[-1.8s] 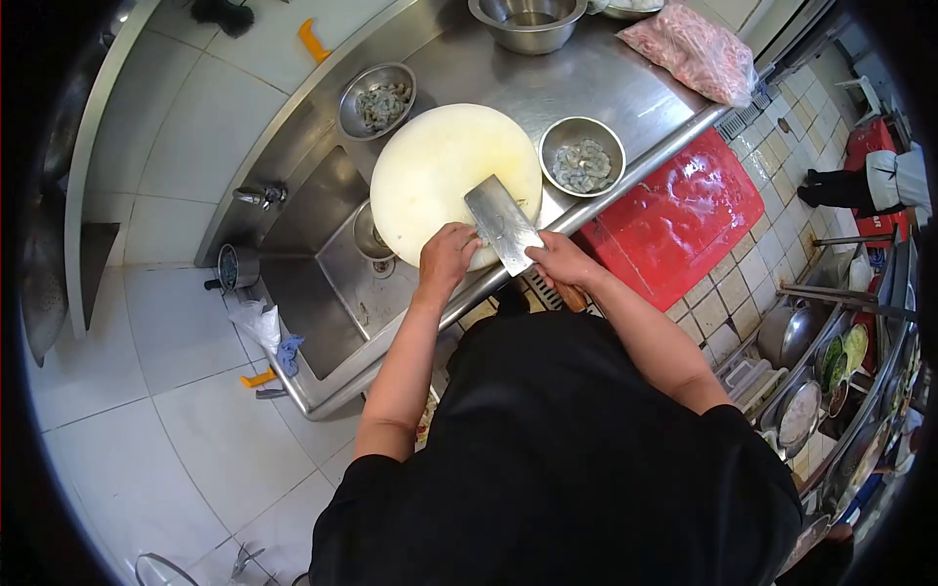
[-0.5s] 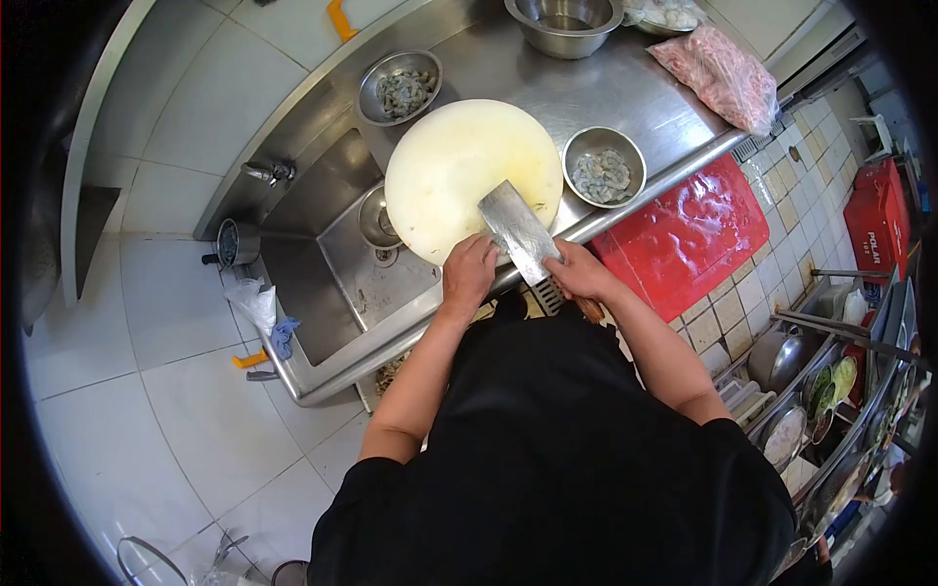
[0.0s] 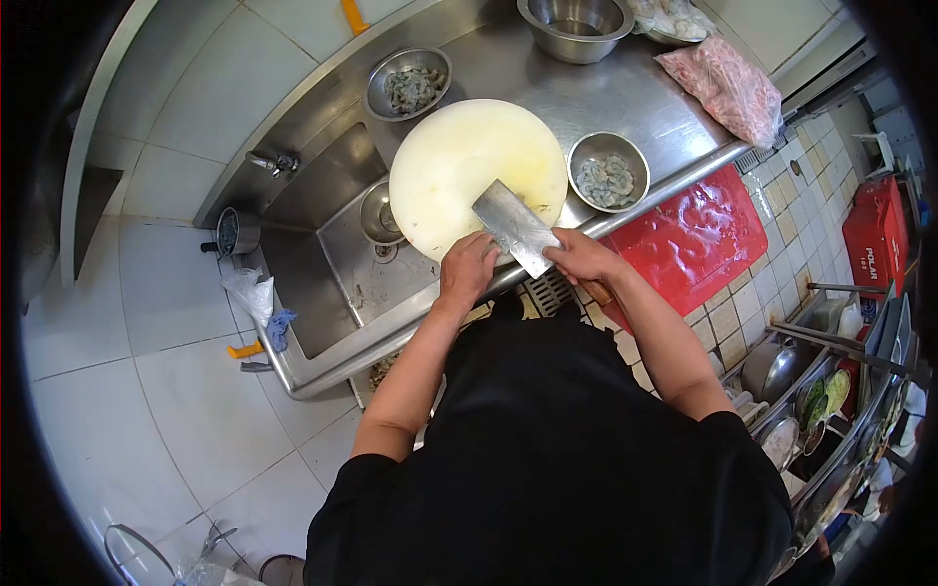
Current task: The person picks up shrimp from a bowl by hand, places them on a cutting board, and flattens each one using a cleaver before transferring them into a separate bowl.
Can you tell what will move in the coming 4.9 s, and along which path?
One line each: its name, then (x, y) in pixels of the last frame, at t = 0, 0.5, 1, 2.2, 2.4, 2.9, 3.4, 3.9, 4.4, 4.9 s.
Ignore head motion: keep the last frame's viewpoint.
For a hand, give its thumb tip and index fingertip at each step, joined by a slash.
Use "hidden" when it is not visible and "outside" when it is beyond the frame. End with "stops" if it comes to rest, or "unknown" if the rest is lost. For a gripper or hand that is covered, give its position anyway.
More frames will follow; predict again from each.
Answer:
steel cleaver with wooden handle: (525, 236) (544, 241) (562, 266) (707, 328) (702, 329) (699, 303) (643, 256) (561, 237) (530, 238) (524, 234)
raw peeled shrimp: hidden hidden hidden hidden hidden (560, 141) (473, 231) (470, 204) (487, 225) (489, 228)
left hand: (497, 251)/(490, 238) (497, 252)/(491, 237) (493, 245)/(489, 235) (626, 188)/(631, 185) (622, 186)/(626, 179) (564, 144)/(552, 145) (475, 221)/(461, 242) (474, 206)/(468, 203) (486, 229)/(487, 219) (492, 231)/(487, 222)
right hand: (545, 252)/(541, 253) (569, 259)/(567, 253) (588, 284)/(591, 281) (699, 357)/(698, 350) (694, 360)/(695, 351) (694, 331)/(693, 323) (651, 286)/(650, 279) (577, 259)/(572, 256) (543, 259)/(539, 262) (536, 255)/(533, 256)

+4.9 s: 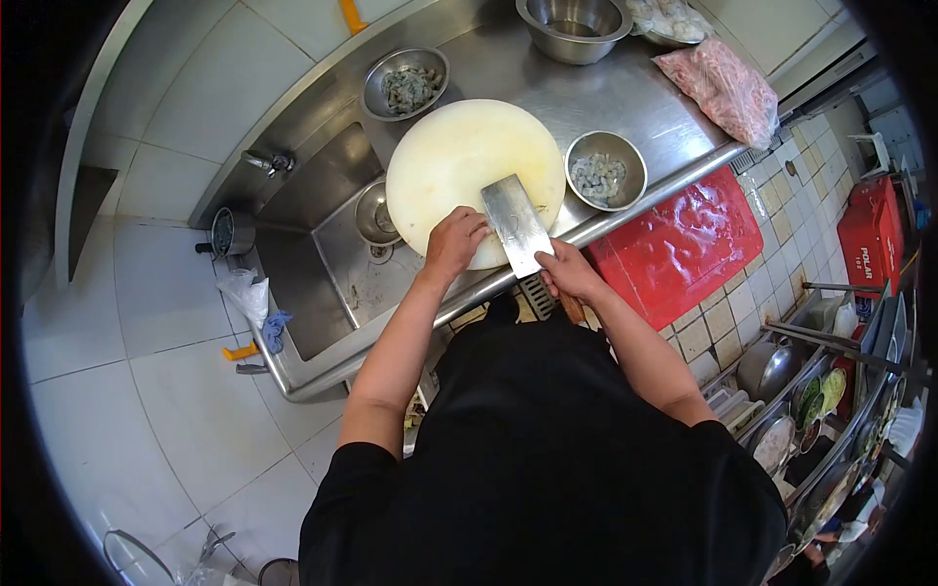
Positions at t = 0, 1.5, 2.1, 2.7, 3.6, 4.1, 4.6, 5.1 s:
steel cleaver with wooden handle: (522, 234) (535, 237) (630, 245) (691, 296) (560, 241) (531, 245) (518, 233) (524, 245)
raw peeled shrimp: (487, 229) (484, 227) (436, 143) hidden hidden hidden hidden hidden
left hand: (489, 232)/(484, 223) (481, 231)/(480, 220) (428, 144)/(428, 140) (589, 188)/(593, 184) (493, 240)/(487, 216) (489, 244)/(494, 235) (491, 246)/(487, 234) (492, 247)/(484, 236)
right hand: (534, 256)/(530, 257) (555, 257)/(558, 257) (641, 276)/(643, 275) (688, 327)/(686, 327) (573, 266)/(569, 266) (544, 268)/(540, 269) (528, 257)/(527, 259) (538, 266)/(534, 262)

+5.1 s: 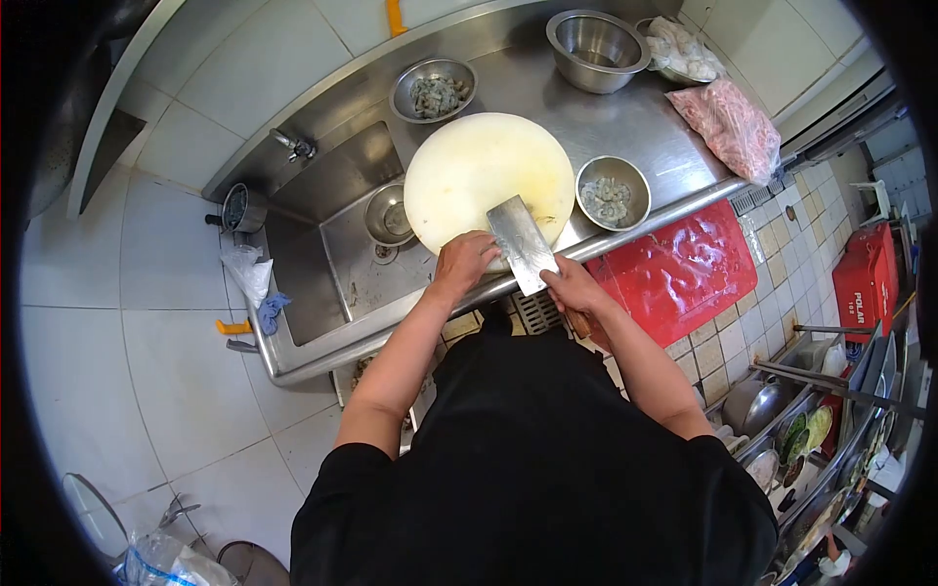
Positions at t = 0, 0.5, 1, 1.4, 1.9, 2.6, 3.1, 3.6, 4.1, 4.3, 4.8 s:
steel cleaver with wooden handle: (529, 253) (544, 262) (577, 272) (659, 296) (684, 331) (676, 305) (665, 275) (670, 300) (566, 252) (545, 254) (536, 251)
raw peeled shrimp: (497, 251) (498, 251) (496, 233) (487, 100) hidden hidden hidden hidden hidden hidden hidden
raw peeled shrimp: hidden hidden hidden hidden hidden hidden hidden (600, 189) (502, 239) stops
left hand: (499, 251)/(493, 241) (497, 254)/(493, 241) (488, 238)/(490, 228) (489, 109)/(484, 91) (597, 196)/(594, 198) (591, 193)/(590, 194) (591, 207)/(591, 203) (604, 196)/(601, 183) (502, 244)/(502, 228) (492, 241)/(495, 229) (502, 247)/(502, 236)
right hand: (541, 274)/(537, 271) (564, 280)/(562, 280) (594, 299)/(598, 297) (660, 324)/(658, 325) (678, 358)/(676, 358) (674, 333)/(671, 331) (663, 305)/(662, 309) (665, 328)/(662, 329) (578, 276)/(574, 277) (555, 275)/(552, 278) (544, 273)/(541, 274)

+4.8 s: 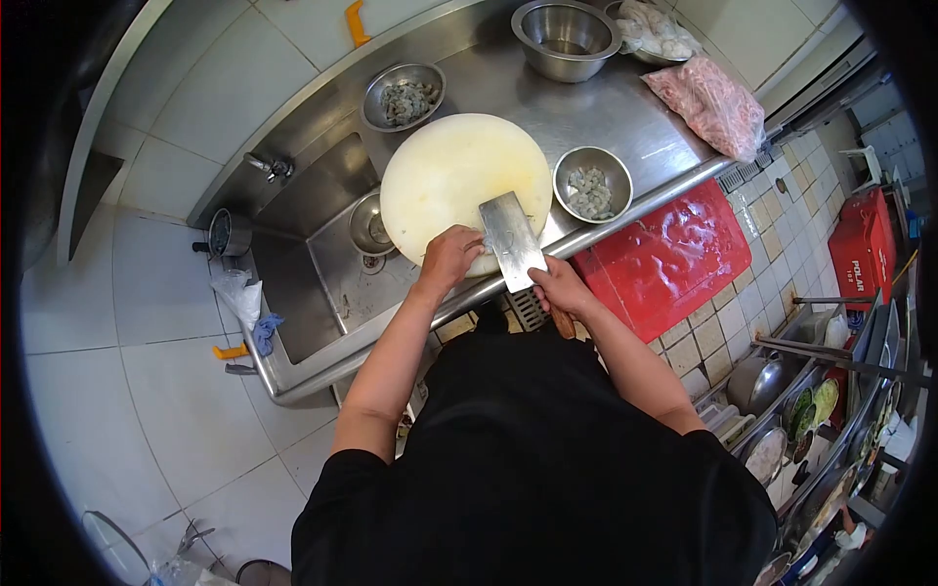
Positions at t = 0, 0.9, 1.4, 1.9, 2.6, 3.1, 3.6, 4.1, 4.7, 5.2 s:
steel cleaver with wooden handle: (517, 251) (511, 248) (529, 249) (546, 260) (530, 267) (566, 256) (639, 265) (676, 306) (647, 274) (541, 258)
raw peeled shrimp: hidden hidden hidden hidden hidden hidden hidden hidden (533, 175) (478, 247)
left hand: (482, 250)/(481, 238) (482, 253)/(476, 237) (483, 254)/(477, 237) (477, 244)/(483, 232) (467, 231)/(463, 236) (475, 234)/(466, 227) (431, 103)/(431, 90) (586, 193)/(593, 185) (546, 177)/(543, 173) (470, 240)/(474, 238)
right hand: (528, 272)/(525, 274) (526, 268)/(524, 269) (547, 267)/(549, 256) (564, 282)/(570, 277) (551, 288)/(556, 284) (582, 283)/(586, 279) (643, 296)/(641, 297) (671, 332)/(669, 332) (650, 304)/(648, 304) (553, 281)/(549, 281)

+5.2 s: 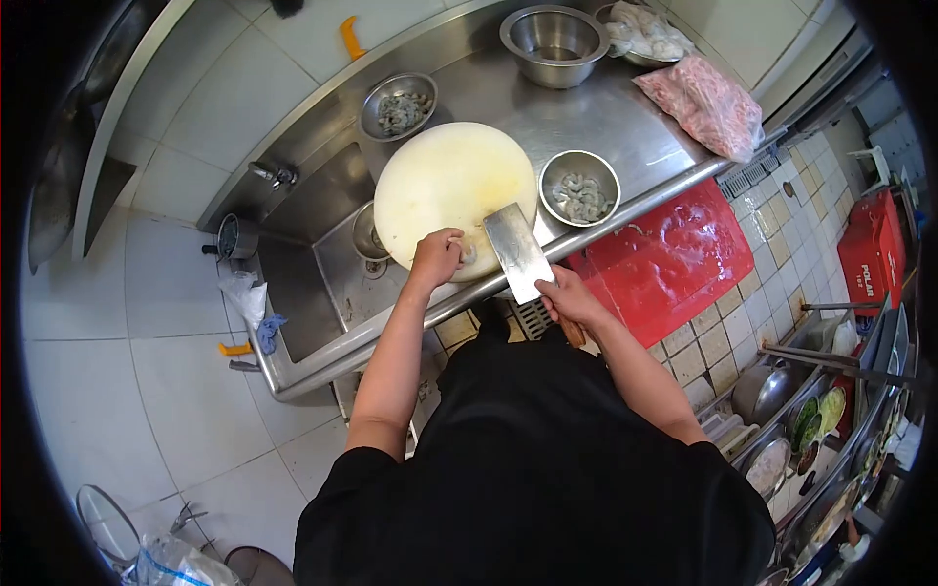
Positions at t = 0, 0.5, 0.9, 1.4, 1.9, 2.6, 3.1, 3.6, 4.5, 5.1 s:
steel cleaver with wooden handle: (525, 262) (516, 259) (508, 259) (503, 250) (510, 264) (509, 260) (500, 250) (499, 250) (524, 270) (629, 270)
raw peeled shrimp: (466, 252) (470, 246) (471, 245) (471, 246) (470, 250) (472, 248) (470, 248) (467, 250) (471, 245) (401, 107)
left hand: (457, 245)/(463, 243) (473, 246)/(469, 240) (470, 249)/(472, 240) (473, 249)/(470, 240) (471, 255)/(466, 244) (470, 248)/(468, 245) (471, 248)/(468, 245) (468, 251)/(467, 246) (467, 248)/(467, 239) (404, 112)/(393, 98)
right hand: (536, 285)/(534, 285) (525, 281)/(523, 281) (518, 281)/(516, 281) (512, 273)/(512, 273) (522, 286)/(522, 286) (520, 282)/(517, 281) (511, 273)/(509, 270) (513, 269)/(515, 271) (541, 292)/(542, 287) (629, 302)/(628, 298)

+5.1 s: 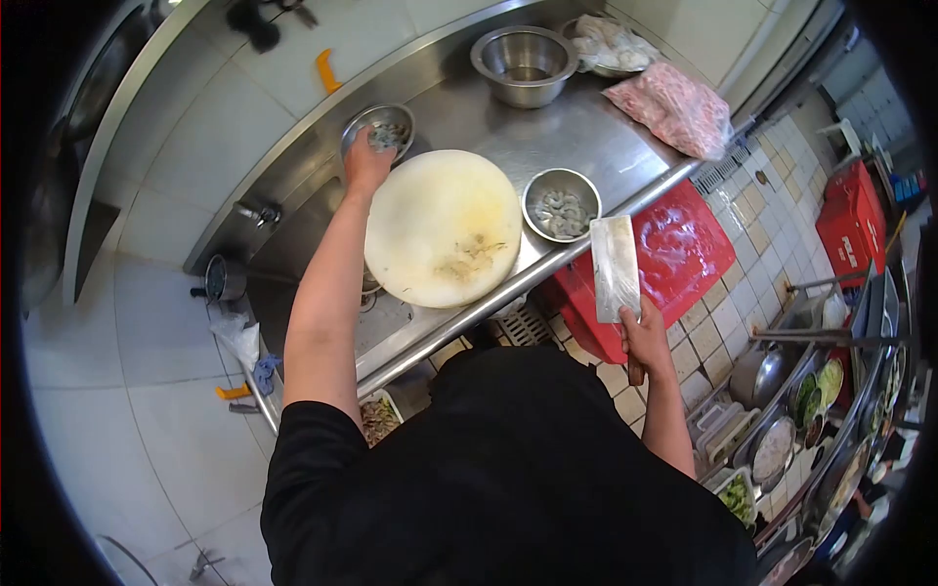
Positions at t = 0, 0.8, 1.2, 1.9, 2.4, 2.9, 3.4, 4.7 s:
steel cleaver with wooden handle: (617, 278) (661, 321) (591, 278) (506, 283) (498, 275) (501, 279) (500, 276) (633, 294)
raw peeled shrimp: hidden hidden (466, 250) (469, 278) (469, 282) (469, 283) (468, 282) (369, 147)
left hand: (384, 144)/(373, 131) (554, 207)/(554, 204) (470, 256)/(465, 251) (466, 280)/(468, 272) (471, 281)/(469, 275) (469, 285)/(464, 274) (469, 286)/(463, 272) (380, 155)/(375, 148)
right hand: (620, 309)/(618, 306) (657, 348)/(656, 349) (602, 305)/(596, 300) (519, 302)/(517, 303) (510, 296)/(511, 296) (515, 298)/(515, 300) (516, 291)/(516, 292) (637, 321)/(635, 320)

